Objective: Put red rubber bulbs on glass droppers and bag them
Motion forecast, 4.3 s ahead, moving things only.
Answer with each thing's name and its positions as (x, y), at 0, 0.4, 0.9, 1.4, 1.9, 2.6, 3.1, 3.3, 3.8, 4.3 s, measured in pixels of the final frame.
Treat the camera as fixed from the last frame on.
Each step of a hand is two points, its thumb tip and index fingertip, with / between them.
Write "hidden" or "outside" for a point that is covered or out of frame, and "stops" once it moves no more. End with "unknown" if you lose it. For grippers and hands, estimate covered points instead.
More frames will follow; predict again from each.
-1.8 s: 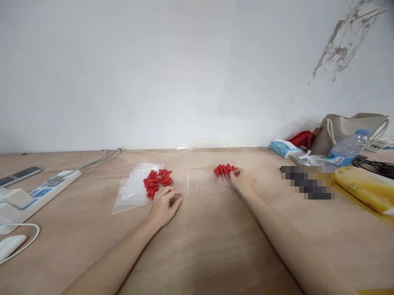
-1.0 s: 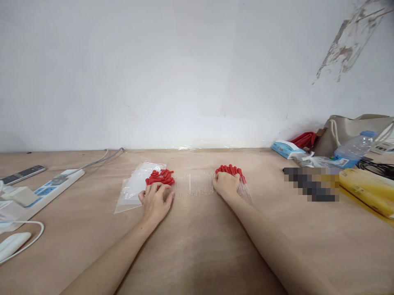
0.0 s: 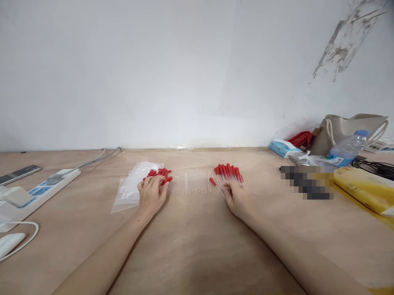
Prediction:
glass dropper with red bulb: (216, 186) (215, 186) (215, 175) (215, 176) (215, 176) (215, 176) (215, 176) (215, 176) hidden hidden
red rubber bulb: hidden hidden hidden (164, 183) (193, 199) (195, 208) (196, 211) (196, 210) (213, 171) (209, 172)
clear glass dropper tube: hidden hidden hidden (220, 190) (206, 199) (206, 206) (204, 210) (203, 211) (216, 181) hidden
left hand: (167, 183)/(166, 181) (164, 185)/(165, 184) (164, 185)/(164, 183) (167, 184)/(165, 184) (194, 202)/(192, 199) (198, 209)/(202, 210) (199, 213)/(202, 215) (198, 212)/(201, 211) (192, 207)/(196, 194) (193, 207)/(197, 200)
right hand: (223, 188)/(222, 187) (222, 191)/(224, 197) (218, 175)/(220, 184) (220, 187)/(222, 192) (212, 204)/(207, 203) (212, 206)/(205, 206) (210, 211)/(204, 211) (208, 211)/(202, 212) (218, 172)/(219, 182) (212, 179)/(214, 182)

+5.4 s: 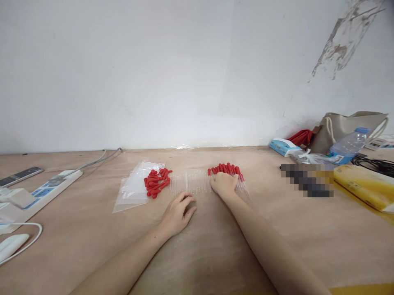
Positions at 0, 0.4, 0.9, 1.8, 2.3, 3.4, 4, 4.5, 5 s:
red rubber bulb: hidden hidden (164, 181) (191, 200) (195, 206) (207, 179) (214, 171) hidden hidden
clear glass dropper tube: hidden (212, 171) (221, 185) (205, 200) (205, 206) (214, 189) (218, 181) hidden hidden
left hand: (194, 207)/(198, 203) (169, 184)/(168, 180) (166, 182)/(166, 181) (194, 203)/(193, 198) (196, 208)/(200, 208) (190, 203)/(193, 190) (191, 204)/(195, 201) (191, 204)/(195, 203) (165, 182)/(168, 177)
right hand: (215, 178)/(217, 183) (215, 173)/(217, 176) (222, 191)/(217, 186) (214, 203)/(211, 203) (214, 205)/(208, 207) (216, 194)/(215, 199) (218, 175)/(220, 181) (210, 179)/(212, 183) (211, 178)/(213, 180)

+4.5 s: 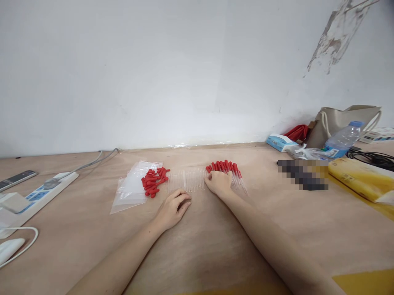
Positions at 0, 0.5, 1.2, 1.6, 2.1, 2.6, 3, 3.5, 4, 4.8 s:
red rubber bulb: hidden hidden (171, 178) (188, 202) (192, 198) (194, 206) (193, 207) (190, 202) (212, 168) hidden
clear glass dropper tube: hidden (205, 173) (213, 190) (207, 194) (204, 198) (205, 204) (203, 205) (200, 202) (217, 177) hidden
left hand: (189, 202)/(193, 201) (163, 182)/(165, 176) (170, 185)/(173, 179) (191, 204)/(195, 199) (193, 199)/(196, 199) (196, 207)/(197, 210) (196, 209)/(198, 210) (194, 204)/(195, 201) stops
right hand: (208, 176)/(210, 180) (209, 176)/(211, 178) (217, 195)/(214, 194) (214, 198)/(211, 199) (212, 201)/(210, 203) (213, 202)/(208, 205) (212, 203)/(210, 207) (207, 202)/(209, 207) (218, 171)/(220, 178) (205, 176)/(207, 179)

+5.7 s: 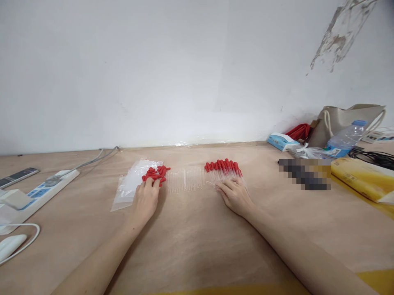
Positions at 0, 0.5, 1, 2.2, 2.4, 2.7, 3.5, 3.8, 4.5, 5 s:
red rubber bulb: (158, 181) (169, 185) (193, 198) (196, 210) (195, 206) (206, 176) (207, 168) hidden hidden hidden
clear glass dropper tube: (214, 184) (211, 187) (203, 196) (204, 207) (203, 205) (213, 184) (211, 177) hidden hidden hidden
red rubber bulb: hidden hidden hidden hidden hidden hidden hidden hidden (153, 180) (190, 199)
clear glass dropper tube: hidden hidden hidden hidden hidden hidden hidden hidden (212, 186) (207, 194)
left hand: (156, 187)/(158, 185) (165, 187)/(166, 187) (195, 200)/(195, 200) (201, 210)/(201, 214) (199, 207)/(200, 208) (190, 202)/(192, 197) (190, 203)/(193, 202) (190, 203)/(193, 203) (156, 189)/(154, 191) (187, 199)/(188, 200)
right hand: (220, 189)/(216, 185) (219, 190)/(215, 189) (212, 199)/(207, 199) (211, 206)/(211, 211) (209, 204)/(209, 208) (219, 186)/(217, 190) (208, 173)/(210, 176) (207, 175)/(208, 177) (220, 190)/(217, 187) (218, 196)/(213, 195)

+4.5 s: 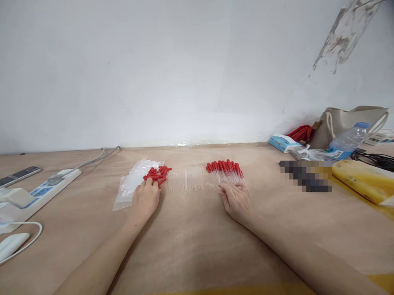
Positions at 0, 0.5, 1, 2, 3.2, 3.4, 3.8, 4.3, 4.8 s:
red rubber bulb: (155, 180) (191, 199) (194, 199) (195, 202) (193, 205) (211, 168) (211, 168) hidden hidden
clear glass dropper tube: (214, 187) (209, 194) (207, 198) (206, 202) (203, 205) (217, 175) (216, 177) hidden hidden
left hand: (158, 189)/(155, 191) (189, 199)/(190, 201) (195, 200)/(198, 202) (196, 203)/(200, 204) (195, 206)/(198, 203) (184, 198)/(187, 190) (184, 199)/(186, 198) (159, 183)/(157, 181) (162, 181)/(162, 180)
right hand: (222, 191)/(218, 188) (219, 196)/(215, 195) (218, 199)/(213, 199) (215, 203)/(210, 203) (212, 204)/(215, 209) (219, 181)/(220, 187) (214, 171)/(218, 178) (202, 179)/(206, 184) (204, 180)/(206, 185)

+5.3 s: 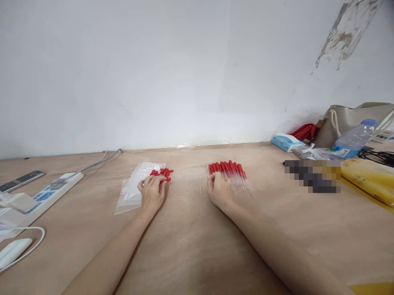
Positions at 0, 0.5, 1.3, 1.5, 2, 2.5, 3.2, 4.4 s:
red rubber bulb: (167, 179) (183, 190) (191, 194) (192, 196) (191, 204) (191, 205) (222, 170) hidden
clear glass dropper tube: (209, 176) (207, 187) (201, 195) (202, 196) (203, 201) (202, 204) (226, 177) hidden
left hand: (164, 182)/(166, 180) (183, 191)/(184, 187) (192, 198)/(194, 193) (193, 199)/(196, 197) (196, 205)/(198, 206) (197, 206)/(199, 207) (161, 187)/(160, 181) (151, 181)/(153, 179)
right hand: (210, 179)/(209, 180) (214, 192)/(209, 191) (209, 198)/(207, 200) (209, 199)/(207, 200) (211, 199)/(208, 202) (206, 203)/(208, 208) (224, 173)/(228, 178) (220, 187)/(216, 186)

